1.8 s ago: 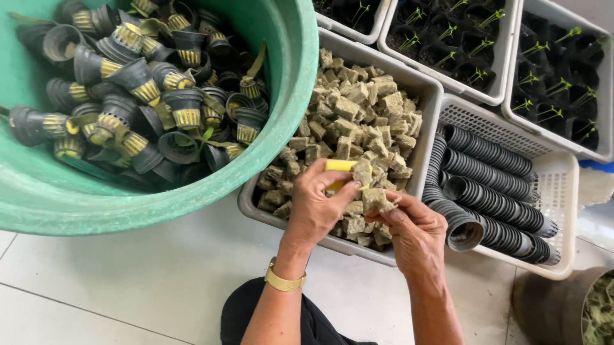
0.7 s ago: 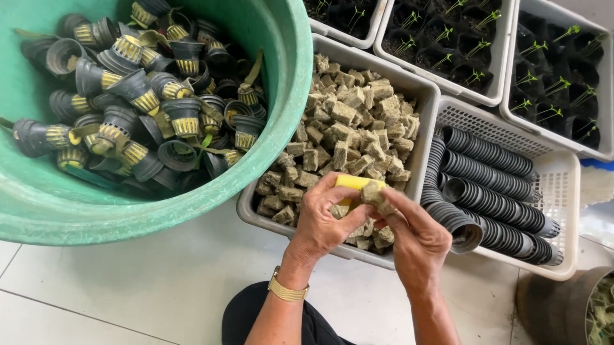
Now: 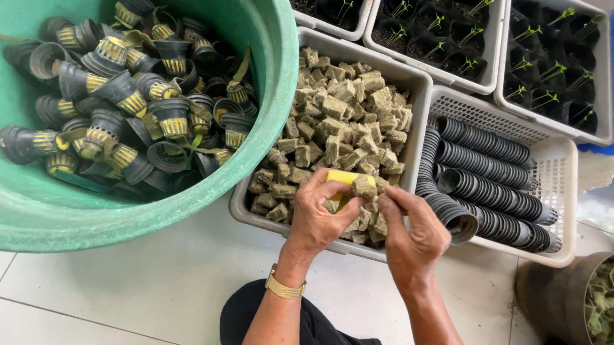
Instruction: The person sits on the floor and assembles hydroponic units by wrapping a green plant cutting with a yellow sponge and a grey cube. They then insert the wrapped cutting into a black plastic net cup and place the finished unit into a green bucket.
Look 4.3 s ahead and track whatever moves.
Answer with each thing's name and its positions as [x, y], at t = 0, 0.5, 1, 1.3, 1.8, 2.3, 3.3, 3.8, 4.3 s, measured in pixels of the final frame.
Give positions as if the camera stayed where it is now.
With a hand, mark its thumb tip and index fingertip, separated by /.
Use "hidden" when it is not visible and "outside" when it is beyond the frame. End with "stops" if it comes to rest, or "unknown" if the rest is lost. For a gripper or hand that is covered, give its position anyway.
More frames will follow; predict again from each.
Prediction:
yellow sponge: [345, 178] [366, 189] [366, 185] [381, 193] [375, 194] [384, 193] [419, 290] [442, 343] outside
grey rockwool cube: [365, 187] [382, 207] [394, 221] [382, 213] [387, 208] [381, 201] [428, 278] [435, 335] [415, 341]
green strip-like cutting: hidden [348, 220] [360, 216] [363, 220] [367, 226] [372, 232] [432, 324] hidden hidden
left hand: [362, 200]/[358, 190] [370, 220]/[372, 202] [365, 206]/[373, 195] [372, 208]/[383, 181] [373, 209]/[373, 175] [376, 210]/[378, 192] [409, 289]/[400, 238] outside/[467, 319] outside/[430, 335]
right hand: [381, 200]/[388, 187] [384, 227]/[385, 194] [399, 230]/[404, 213] [388, 221]/[390, 206] [397, 214]/[398, 198] [394, 212]/[392, 200] [441, 284]/[438, 269] [444, 323]/[434, 296] [427, 338]/[427, 312]

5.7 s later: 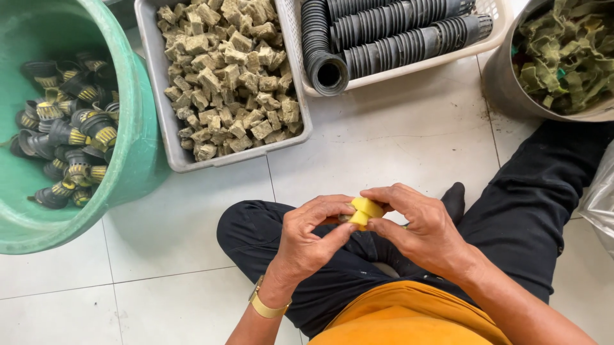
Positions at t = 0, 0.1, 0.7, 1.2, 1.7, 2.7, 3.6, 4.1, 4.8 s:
yellow sponge: [364, 212] [366, 213] [359, 214] [352, 198] [347, 199] [364, 207] [422, 166] [423, 151] [387, 192]
grey rockwool cube: [345, 218] [349, 219] [346, 206] [342, 197] [340, 198] [364, 197] [433, 162] [441, 146] [399, 197]
green strip-like cutting: hidden hidden [379, 245] hidden hidden [357, 233] [408, 169] [402, 155] [361, 166]
black plastic net cup: [329, 76] [329, 76] [329, 76] [329, 76] [329, 76] [329, 76] [329, 76] [336, 90] [357, 188]
left hand: [354, 225]/[354, 208] [362, 229]/[359, 206] [359, 218]/[356, 204] [350, 203]/[349, 191] [346, 204]/[358, 200] [363, 214]/[361, 197] [313, 85]/[309, 82] [318, 93]/[314, 91] [350, 172]/[348, 169]
right hand: [372, 224]/[366, 193] [375, 222]/[370, 194] [374, 220]/[369, 200] [362, 210]/[363, 195] [358, 210]/[359, 199] [373, 221]/[369, 200] [431, 177]/[432, 158] [435, 162]/[438, 140] [401, 205]/[399, 183]

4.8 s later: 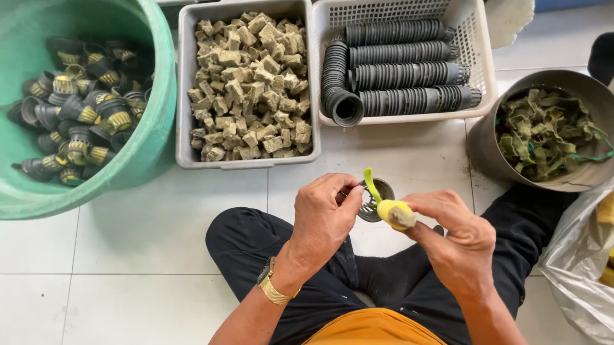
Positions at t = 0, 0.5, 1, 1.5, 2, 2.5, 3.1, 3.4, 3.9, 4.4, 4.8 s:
yellow sponge: [391, 212] [403, 201] [390, 207] [412, 200] [417, 198] [387, 213] [376, 230] [386, 228] [377, 233] [377, 236] [370, 236]
grey rockwool cube: [402, 218] [419, 197] [403, 208] [422, 197] [426, 195] [396, 209] [389, 219] [385, 223] [379, 231] [380, 240] [373, 242]
green strip-like cutting: [371, 185] [381, 208] [372, 215] [364, 222] [375, 222] [347, 234] [358, 234] [363, 234] [348, 227] [332, 219] [337, 228]
black plastic net cup: [374, 199] [378, 206] [384, 211] [395, 210] [399, 208] [369, 222] [381, 228] [395, 225] [373, 234] stops
left hand: [360, 189]/[358, 186] [368, 201]/[366, 194] [374, 203]/[371, 197] [362, 207]/[364, 194] [366, 223]/[368, 218] [371, 248]/[367, 207] [370, 248]/[373, 214] [347, 239]/[351, 232] [372, 254]/[372, 220] [369, 249]/[371, 218] [361, 249]/[366, 219]
right hand: [402, 226]/[404, 205] [409, 216]/[411, 198] [393, 219]/[399, 199] [416, 212]/[412, 195] [420, 210]/[414, 194] [399, 226]/[395, 206] [396, 228]/[388, 219] [406, 228]/[398, 218] [385, 245]/[379, 228] [385, 247]/[379, 233] [381, 254]/[374, 239]

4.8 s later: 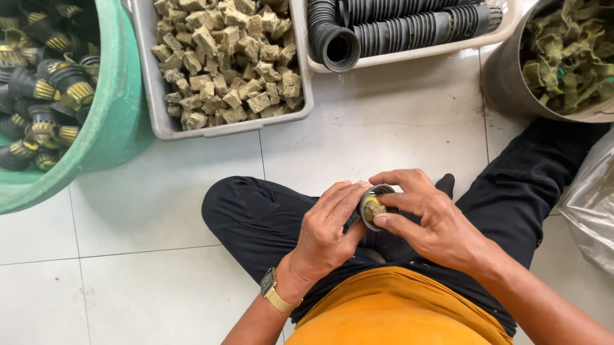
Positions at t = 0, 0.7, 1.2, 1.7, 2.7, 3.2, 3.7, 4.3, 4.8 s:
yellow sponge: [371, 204] [374, 211] [365, 202] [351, 209] [349, 227] [348, 209] [349, 219] [345, 216] [344, 212]
grey rockwool cube: [375, 210] hidden hidden [355, 217] [361, 210] [366, 207] [367, 229] [360, 228] [364, 220]
green strip-like cutting: [335, 197] [345, 212] [353, 202] [345, 214] [327, 241] [336, 240] [334, 243] [324, 238] [333, 237]
black plastic net cup: [376, 208] [387, 208] [380, 203] [358, 216] [360, 211] [368, 210] [368, 228] [363, 230] [366, 218]
left hand: [362, 219]/[365, 186] [354, 224]/[357, 196] [357, 232]/[346, 186] [359, 221]/[351, 188] [340, 232]/[367, 187] [347, 217]/[360, 192] [342, 225]/[360, 203] [337, 219]/[357, 201] [345, 224]/[355, 201]
right hand: [384, 222]/[376, 206] [401, 210]/[387, 200] [393, 215]/[386, 201] [367, 245]/[365, 209] [371, 235]/[367, 217] [367, 245]/[364, 221] [365, 251]/[372, 217] [369, 265]/[375, 221] [360, 257]/[366, 210]

